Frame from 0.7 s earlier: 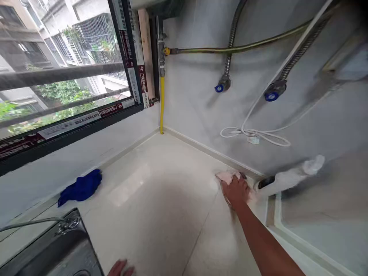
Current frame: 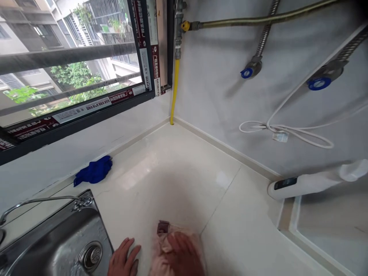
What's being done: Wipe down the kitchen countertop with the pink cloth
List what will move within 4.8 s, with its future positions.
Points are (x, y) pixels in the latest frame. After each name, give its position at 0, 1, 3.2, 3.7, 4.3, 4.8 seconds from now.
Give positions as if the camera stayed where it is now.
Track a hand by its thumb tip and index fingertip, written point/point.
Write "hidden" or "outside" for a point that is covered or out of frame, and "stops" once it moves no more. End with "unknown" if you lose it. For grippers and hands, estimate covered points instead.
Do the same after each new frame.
pink cloth: (173, 247) outside (120, 238) (131, 176) (193, 178) (190, 157)
right hand: (171, 266)/(165, 248) outside (117, 262)/(105, 249) (118, 181)/(119, 171) (189, 182)/(189, 172) (181, 152)/(186, 148)

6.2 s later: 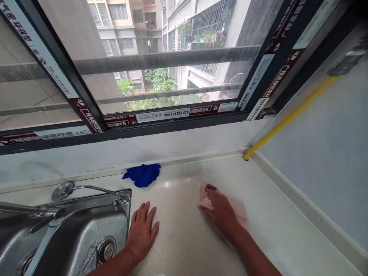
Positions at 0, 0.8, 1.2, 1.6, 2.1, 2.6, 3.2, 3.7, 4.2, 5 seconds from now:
pink cloth: (223, 209) (218, 196) (223, 208) (217, 189) (232, 202) (227, 197) (221, 191) (218, 192) stops
right hand: (206, 209)/(204, 194) (202, 194)/(203, 182) (204, 207)/(201, 192) (202, 184)/(202, 174) (216, 190)/(221, 181) unknown

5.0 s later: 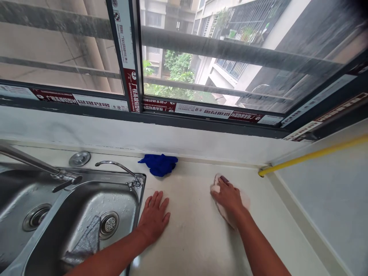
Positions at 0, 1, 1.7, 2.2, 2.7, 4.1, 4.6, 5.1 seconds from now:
pink cloth: (229, 199) (229, 203) (256, 222) (207, 204) (235, 202) (246, 232) (240, 186) (182, 193)
right hand: (216, 192)/(217, 183) (215, 193)/(217, 185) (244, 205)/(248, 199) (194, 205)/(195, 187) (221, 195)/(223, 184) (237, 230)/(238, 218) (233, 173)/(237, 174) (167, 195)/(167, 182)

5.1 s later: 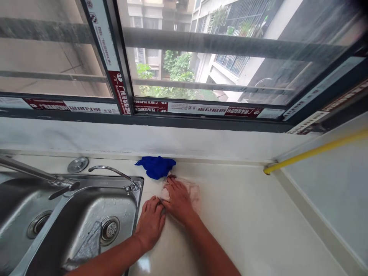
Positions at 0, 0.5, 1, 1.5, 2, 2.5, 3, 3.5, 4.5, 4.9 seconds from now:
pink cloth: (182, 195) (284, 228) (236, 206) (194, 187) (248, 227) (237, 221) (234, 202) (233, 199) (237, 219) (233, 203)
left hand: (162, 214)/(165, 208) (162, 214)/(165, 209) (164, 215)/(165, 208) (162, 213)/(163, 206) (165, 217)/(165, 204) (167, 218)/(166, 206) (168, 219)/(166, 208) (169, 221)/(167, 210) stops
right hand: (166, 197)/(165, 184) (270, 208)/(283, 212) unknown

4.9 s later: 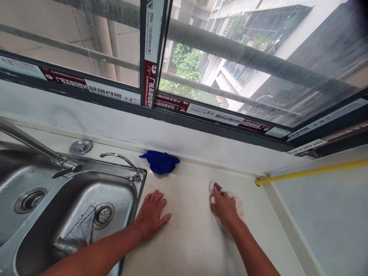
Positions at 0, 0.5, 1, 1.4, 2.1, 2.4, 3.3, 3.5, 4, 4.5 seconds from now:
pink cloth: (225, 205) (227, 200) (225, 218) (230, 191) (234, 197) (222, 205) (161, 244) (151, 258) (158, 230) (162, 193)
left hand: (168, 215)/(166, 204) (168, 214)/(166, 204) (168, 214)/(165, 204) (168, 214)/(166, 203) (166, 210)/(166, 201) (166, 212)/(166, 201) (142, 265)/(145, 241) outside/(142, 268) (167, 267)/(175, 237) (175, 208)/(176, 191)
right hand: (216, 204)/(213, 188) (221, 190)/(221, 181) (219, 209)/(221, 197) (223, 180)/(226, 177) (231, 183)/(231, 181) unknown

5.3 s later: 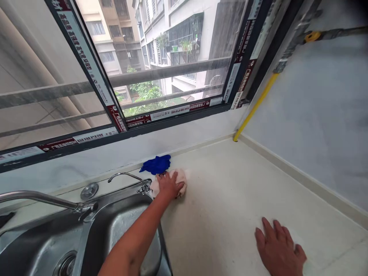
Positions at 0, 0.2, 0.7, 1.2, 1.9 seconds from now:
pink cloth: (170, 184) (176, 193) (198, 187) (185, 183) (200, 234)
left hand: (184, 198)/(181, 189) (191, 206)/(188, 194) (213, 195)/(210, 181) (195, 186)/(190, 174) (187, 245)/(183, 223)
right hand: (261, 232)/(264, 221) (261, 231)/(263, 221) (261, 229)/(264, 219) (262, 229)/(264, 219) (200, 241)/(199, 225)

